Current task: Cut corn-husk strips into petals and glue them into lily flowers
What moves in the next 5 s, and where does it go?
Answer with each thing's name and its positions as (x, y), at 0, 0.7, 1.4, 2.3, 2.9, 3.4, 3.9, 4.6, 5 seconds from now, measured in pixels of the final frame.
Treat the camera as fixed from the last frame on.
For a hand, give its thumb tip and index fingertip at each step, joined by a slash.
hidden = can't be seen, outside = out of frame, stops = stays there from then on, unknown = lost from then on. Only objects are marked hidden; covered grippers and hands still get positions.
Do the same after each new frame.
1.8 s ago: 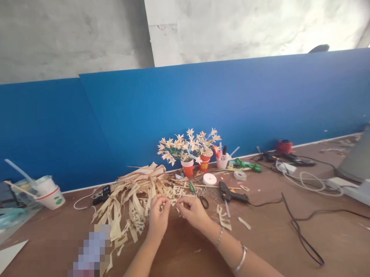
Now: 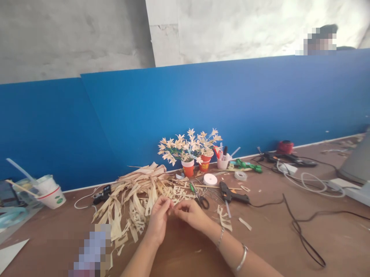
small corn-husk petal piece: (173, 208) (180, 209) (182, 210) stops
left hand: (171, 200)/(171, 205) (179, 207)/(179, 208) (183, 206)/(182, 211) (183, 210)/(181, 204) (182, 207)/(181, 214) (182, 206)/(181, 212) (184, 209)/(182, 214) (183, 207)/(182, 215) (182, 206)/(181, 213)
right hand: (175, 211)/(174, 216) (177, 203)/(176, 207) (180, 200)/(185, 206) (178, 202)/(181, 209) (180, 201)/(185, 207) (179, 201)/(182, 207) (181, 197)/(188, 204) (180, 199)/(186, 206) (179, 202)/(180, 207)

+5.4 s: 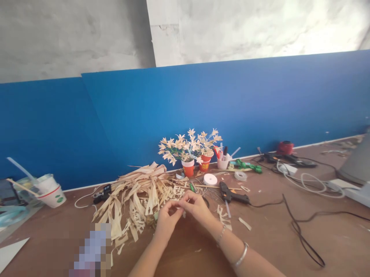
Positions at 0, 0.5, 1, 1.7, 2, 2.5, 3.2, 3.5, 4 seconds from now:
black hot glue gun: (228, 195) (228, 195) (228, 195) (228, 195) (228, 195) (228, 195) (231, 188) (202, 196) (194, 209)
right hand: (179, 201)/(184, 207) (181, 201)/(185, 206) (180, 200)/(182, 206) (183, 200)/(180, 198) (187, 197)/(183, 198) (218, 180)/(215, 180) (232, 192)/(229, 187) (200, 199)/(202, 201) (196, 212)/(194, 213)

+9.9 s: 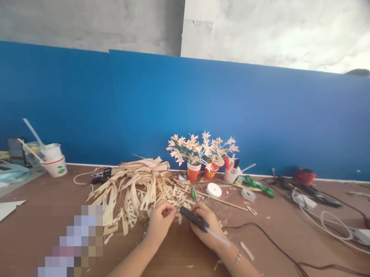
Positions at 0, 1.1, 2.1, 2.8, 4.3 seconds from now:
black hot glue gun: (196, 220) (195, 222) (230, 212) stops
right hand: (195, 223)/(193, 224) (201, 224)/(198, 220) (202, 209)/(198, 211) (184, 209)/(177, 207) (182, 207)/(182, 209)

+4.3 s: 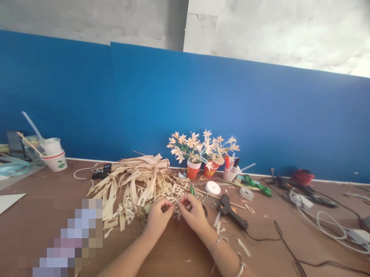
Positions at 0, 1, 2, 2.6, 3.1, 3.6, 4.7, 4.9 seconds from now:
left hand: (172, 205)/(172, 210) (172, 206)/(173, 210) (174, 208)/(174, 210) (173, 207)/(176, 205) (173, 208)/(176, 208) (174, 210)/(177, 210) stops

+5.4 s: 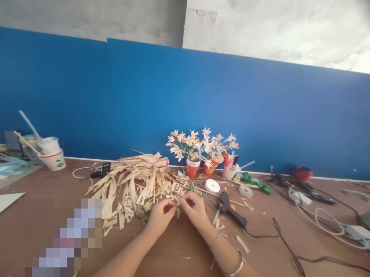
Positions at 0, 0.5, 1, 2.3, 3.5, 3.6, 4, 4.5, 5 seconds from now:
black hot glue gun: (227, 207) (227, 207) (224, 204) (193, 214) stops
right hand: (181, 198)/(183, 206) (187, 193)/(186, 199) (234, 213)/(231, 204) (194, 216)/(195, 215) stops

